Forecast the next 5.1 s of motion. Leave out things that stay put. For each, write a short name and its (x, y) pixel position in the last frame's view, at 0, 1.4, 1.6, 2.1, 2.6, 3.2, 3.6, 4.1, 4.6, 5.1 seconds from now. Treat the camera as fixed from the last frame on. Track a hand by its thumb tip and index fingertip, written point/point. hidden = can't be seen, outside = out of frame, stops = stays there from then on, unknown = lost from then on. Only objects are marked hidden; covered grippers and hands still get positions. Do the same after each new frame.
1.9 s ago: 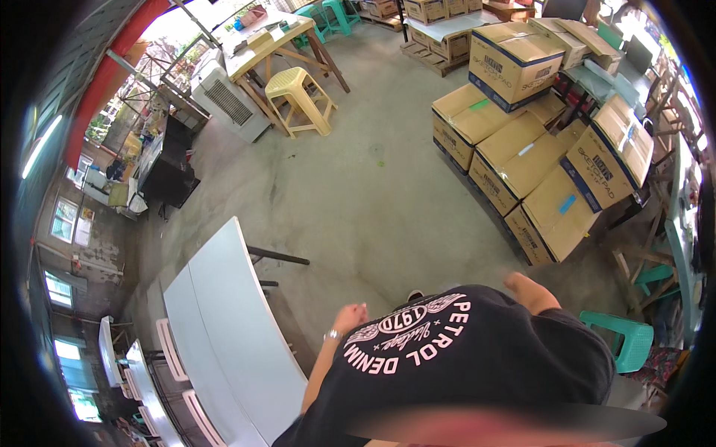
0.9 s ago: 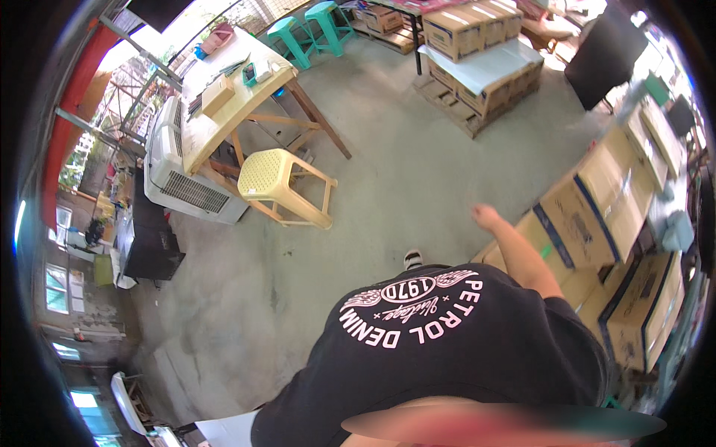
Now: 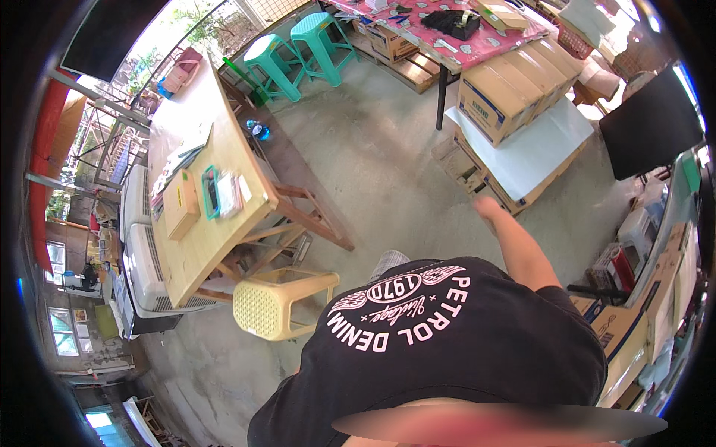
teal plastic stool: (321, 46) (321, 46) (321, 46) (313, 48) (312, 54) (319, 73) (343, 81) stops
left hand: (359, 302)/(358, 307) (301, 59)/(303, 65) (299, 55)/(301, 62) (292, 50)/(298, 60) (291, 58)/(298, 68) (328, 69)/(316, 72) (309, 45)/(297, 47) outside outside outside
right hand: (470, 206)/(475, 205) (390, 46)/(406, 39) (392, 50)/(411, 44) (391, 52)/(411, 40) (388, 51)/(402, 40) (386, 50)/(399, 41) (388, 48)/(400, 41) (366, 44)/(378, 48) (347, 42)/(353, 49) (339, 45)/(338, 53)

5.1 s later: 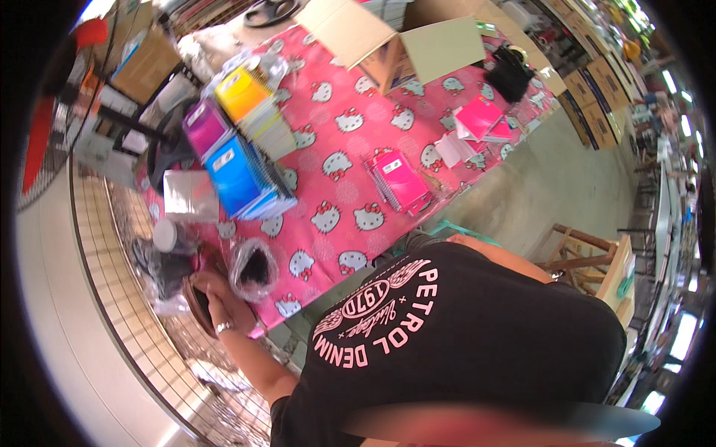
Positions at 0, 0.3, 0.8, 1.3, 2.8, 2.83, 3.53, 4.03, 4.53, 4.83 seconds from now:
teal plastic stool: (461, 231) (461, 231) (461, 231) (461, 231) (507, 237) (506, 238) (500, 260) (503, 254) (525, 213) (505, 228)
right hand: (445, 237)/(443, 241) (451, 245)/(452, 250) (494, 215)/(491, 219) (481, 213)/(481, 214) (485, 255)/(486, 257) (483, 255)/(485, 258) (476, 268)/(486, 270) (477, 262)/(485, 262) (499, 227)/(495, 225) (485, 242)/(485, 239)

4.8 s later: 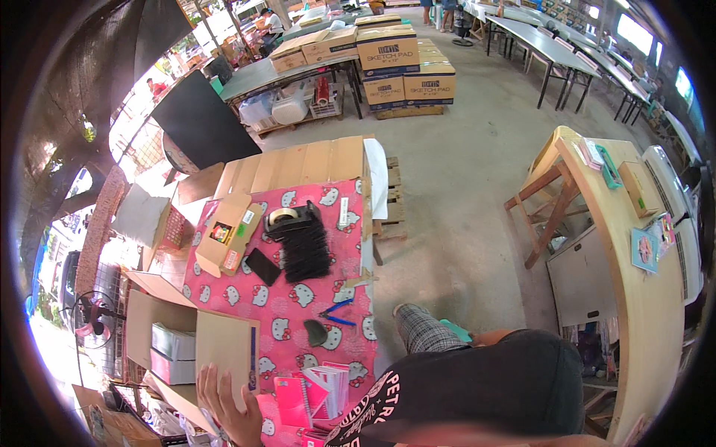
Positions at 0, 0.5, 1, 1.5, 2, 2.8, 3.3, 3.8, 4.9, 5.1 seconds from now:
teal plastic stool: (454, 331) hidden hidden hidden hidden (397, 384) stops
pink notebook: (292, 401) (292, 401) (292, 401) (292, 401) (292, 401) (289, 392) (292, 393) (296, 381) (289, 384) (295, 387)
dark green pad: (315, 332) (315, 332) (315, 332) (315, 332) (315, 332) (312, 333) (312, 326) (270, 325) (271, 318) (307, 322)
left hand: (249, 387)/(223, 369) (375, 413)/(366, 406) outside outside outside (306, 399)/(294, 394) (314, 411)/(299, 397) (288, 409)/(281, 392) (278, 398)/(271, 396) (278, 397)/(269, 392)
right hand: (457, 347)/(457, 340) (449, 342)/(445, 334) (364, 317)/(355, 308) (429, 340)/(421, 334) (430, 309)/(426, 307) (319, 327)/(312, 321) (326, 340)/(309, 327) (276, 341)/(268, 328) (277, 337)/(274, 322) (317, 333)/(297, 311)

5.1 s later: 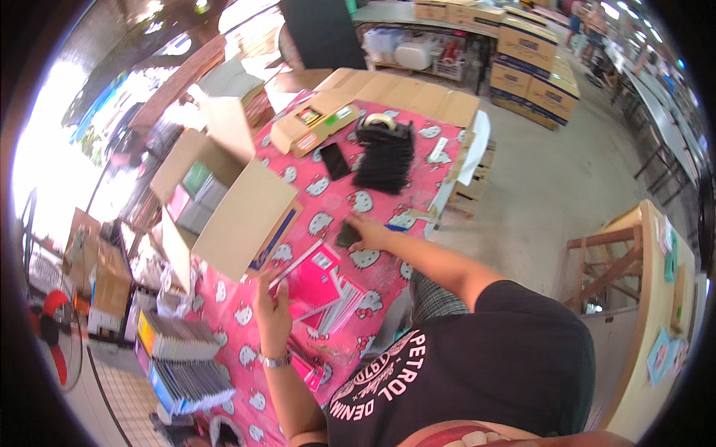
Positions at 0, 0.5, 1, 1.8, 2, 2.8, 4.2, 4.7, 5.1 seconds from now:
pink notebook: (307, 279) (305, 264) (287, 276) (300, 266) (299, 265) (299, 267) (295, 264) (293, 266) (298, 260)
blue-handled pliers: (395, 228) (395, 228) (395, 228) (395, 228) (376, 235) (375, 236) (329, 279) (329, 296) (339, 302)
left hand: (282, 280)/(276, 271) (285, 276)/(280, 278) (288, 282)/(272, 267) (281, 285)/(272, 279) (281, 280)/(274, 277) (271, 277)/(268, 276) (268, 286)/(269, 281) (273, 288)/(271, 279) (280, 281)/(278, 274)
right hand: (351, 250)/(345, 220) (340, 264)/(328, 240) (298, 269)/(294, 261) (334, 213)/(333, 201) (377, 249)/(375, 227) (374, 256)/(377, 232) (343, 306)/(323, 267) (342, 316)/(322, 279) (352, 316)/(332, 278)

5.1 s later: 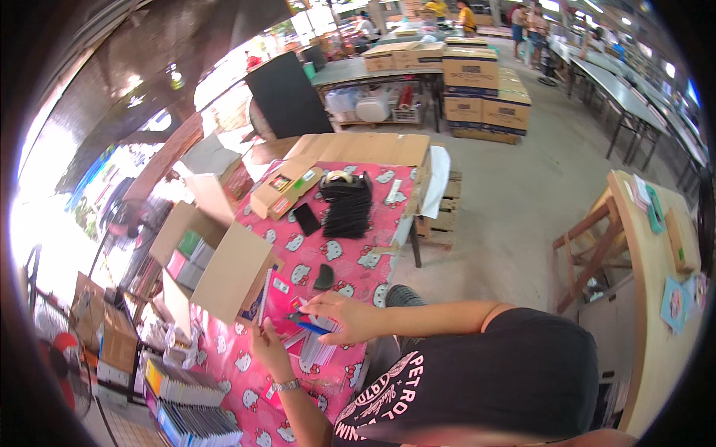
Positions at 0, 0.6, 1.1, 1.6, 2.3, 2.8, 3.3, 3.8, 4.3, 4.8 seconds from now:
pink notebook: (276, 299) (264, 306) (233, 344) (214, 363) (276, 395) stops
dark green pad: (323, 277) (323, 277) (323, 277) (323, 277) (323, 277) (323, 277) (323, 277) (323, 277) (314, 279) (303, 281)
blue-handled pliers: (308, 324) (287, 330) (258, 367) (277, 308) (363, 285) stops
black spiral coil: hidden hidden hidden hidden hidden hidden (309, 285) (304, 288) (303, 292) (296, 302)
left hand: (264, 319)/(263, 315) (265, 329)/(257, 320) (244, 370)/(233, 362) (222, 382)/(212, 375) (271, 379)/(254, 371) (308, 339)/(301, 324) (282, 314)/(277, 313) (284, 309)/(276, 312) (285, 309)/(278, 311) (292, 312)/(282, 304)
right hand: (325, 339)/(303, 308) (308, 341)/(280, 313) (280, 372)/(249, 357) (291, 317)/(274, 301) (347, 237)/(342, 227) (339, 214)/(335, 210) (308, 284)/(297, 281) (302, 294)/(291, 293) (300, 292)/(290, 297) (289, 296)/(289, 294)

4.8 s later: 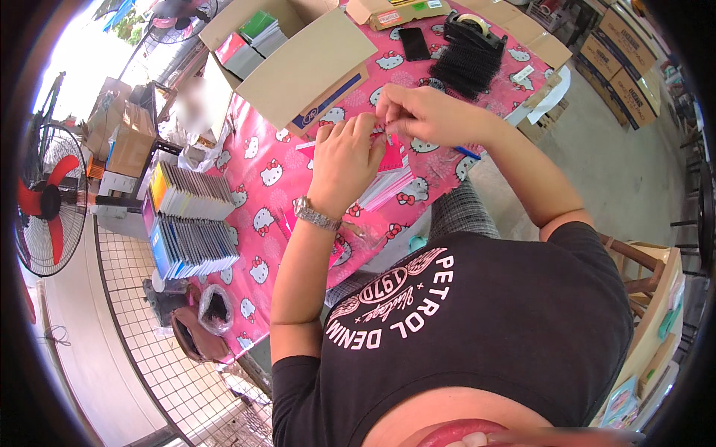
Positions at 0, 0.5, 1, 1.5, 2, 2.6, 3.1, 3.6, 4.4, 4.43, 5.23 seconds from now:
pink notebook: (360, 151) (361, 151) (363, 153) (359, 152) (358, 155) (357, 155) (362, 143) (354, 145) (348, 132) (348, 132) (299, 230)
dark green pad: (393, 106) (383, 102) (395, 116) (375, 107) (368, 111) (345, 108) (400, 98) (411, 109) stops
blue-handled pliers: (465, 152) (465, 152) (465, 152) (465, 152) (465, 152) (465, 152) (460, 148) (455, 144) (349, 168) (350, 168) (447, 161)
black spiral coil: (394, 129) (412, 142) (420, 135) (422, 131) (407, 127) (383, 129) (358, 117) (346, 119) (345, 121) (344, 120) (311, 224)
left hand: (381, 138)/(373, 123) (370, 150)/(351, 136) (369, 148)/(346, 135) (349, 146)/(333, 134) (345, 143)/(327, 133) (342, 144)/(324, 130) (331, 136)/(320, 129) (320, 136)/(318, 137) (322, 159)/(316, 147) (321, 159)/(315, 147) (294, 231)/(284, 225)
right hand: (389, 116)/(387, 114) (400, 110)/(392, 102) (418, 123)/(401, 112) (402, 115)/(387, 108) (387, 113)/(374, 109) (370, 115)/(353, 110) (407, 111)/(401, 104) (457, 150)/(460, 129) (354, 180)/(344, 149) (355, 179)/(345, 149) (436, 117)/(437, 107)

